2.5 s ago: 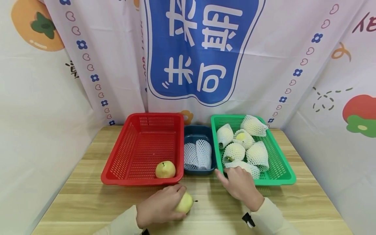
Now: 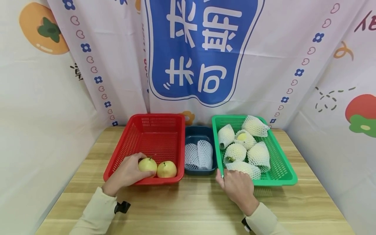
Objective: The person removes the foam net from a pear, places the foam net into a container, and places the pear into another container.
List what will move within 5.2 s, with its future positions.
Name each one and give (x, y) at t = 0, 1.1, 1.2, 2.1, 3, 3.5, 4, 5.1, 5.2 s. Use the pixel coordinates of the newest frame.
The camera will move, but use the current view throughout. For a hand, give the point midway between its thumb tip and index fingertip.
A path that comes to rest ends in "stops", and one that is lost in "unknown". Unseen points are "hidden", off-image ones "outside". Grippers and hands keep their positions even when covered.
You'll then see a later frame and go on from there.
yellow pear: (242, 168) (242, 168) (242, 168) (242, 168) (242, 168) (240, 169) (239, 168) (226, 169) (220, 175)
white foam net: (244, 169) (244, 169) (244, 169) (244, 169) (244, 169) (237, 169) (237, 168) (222, 170) (216, 176)
left hand: (146, 166) (147, 158) (150, 158) (176, 176) stops
right hand: (219, 177) (218, 177) (219, 178) (219, 177) (236, 161) (232, 169) (233, 172) (217, 170) (212, 175)

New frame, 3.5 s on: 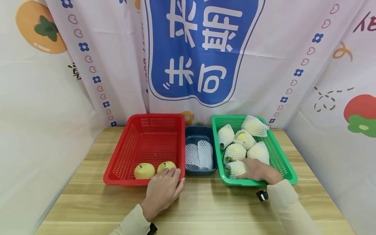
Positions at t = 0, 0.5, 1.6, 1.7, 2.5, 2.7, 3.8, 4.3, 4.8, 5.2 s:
yellow pear: (240, 169) (240, 168) (227, 169) (222, 176) (205, 199) (206, 198) (207, 198) (208, 200) stops
white foam net: (238, 169) (238, 168) (224, 171) (219, 177) (202, 200) (203, 199) (206, 198) (208, 199) stops
left hand: (177, 178) (176, 177) (176, 177) (176, 177) (175, 178) (177, 182) (196, 196) (202, 196) (198, 197) (199, 198)
right hand: (232, 170) (233, 172) (218, 170) (213, 176) (197, 199) (198, 198) (196, 200) (195, 200) (201, 202) (201, 204)

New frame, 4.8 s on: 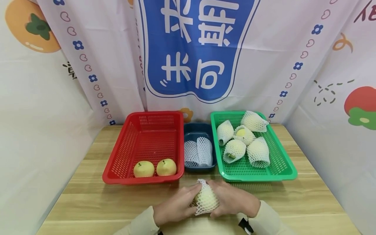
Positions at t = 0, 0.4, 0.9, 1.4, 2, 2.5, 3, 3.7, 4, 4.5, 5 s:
yellow pear: (206, 198) (205, 198) (199, 198) (197, 197) (197, 199) stops
white foam net: (206, 198) (207, 198) (208, 200) (223, 199) (218, 161) (204, 131) (192, 124) (191, 133) (192, 137) (198, 135) (198, 135)
left hand: (197, 194) (199, 195) (193, 197) (193, 198) stops
right hand: (200, 199) (201, 201) (207, 205) (221, 200) (219, 164) (206, 134) (195, 126) (195, 133) (195, 139) (193, 131) (203, 139)

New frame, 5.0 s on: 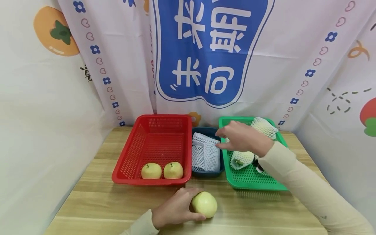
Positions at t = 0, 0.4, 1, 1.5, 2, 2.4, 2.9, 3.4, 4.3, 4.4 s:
yellow pear: (204, 205) (204, 204) (204, 204) (204, 207) (189, 197) (159, 164) (140, 152) (140, 158) (144, 160) (144, 160)
left hand: (201, 204) (201, 204) (201, 204) (201, 206) (184, 197) (155, 165) (136, 153) (137, 158) (140, 162) (140, 162)
right hand: (211, 143) (222, 167) (225, 182) stops

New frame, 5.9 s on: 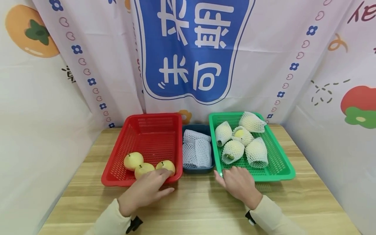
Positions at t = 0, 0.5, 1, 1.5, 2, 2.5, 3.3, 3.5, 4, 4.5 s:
yellow pear: (233, 151) (233, 151) (233, 151) (233, 151) (228, 150) (228, 152) (221, 149) (214, 169) (204, 208) (199, 201)
white foam net: (233, 151) (233, 151) (233, 151) (233, 151) (227, 151) (227, 153) (220, 151) (213, 171) (203, 211) (197, 203)
right hand: (217, 177) (217, 177) (221, 171) (229, 149) (222, 151) (222, 152) (218, 151) (213, 168) (202, 207) (200, 200)

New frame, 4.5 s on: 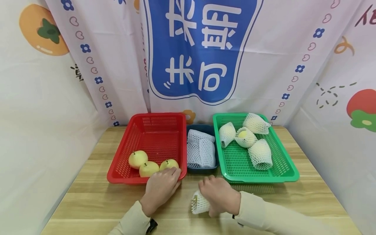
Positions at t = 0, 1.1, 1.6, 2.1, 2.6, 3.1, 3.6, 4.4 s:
white foam net: (201, 202) (203, 196) (203, 197) (205, 197) (206, 199) (204, 200) (207, 201) (226, 182)
left hand: (174, 175) (192, 199) (194, 194) (191, 198) (198, 196) (193, 198) stops
right hand: (204, 199) (203, 199) (202, 199) (202, 199) (202, 197) (200, 202) (212, 204) (234, 186)

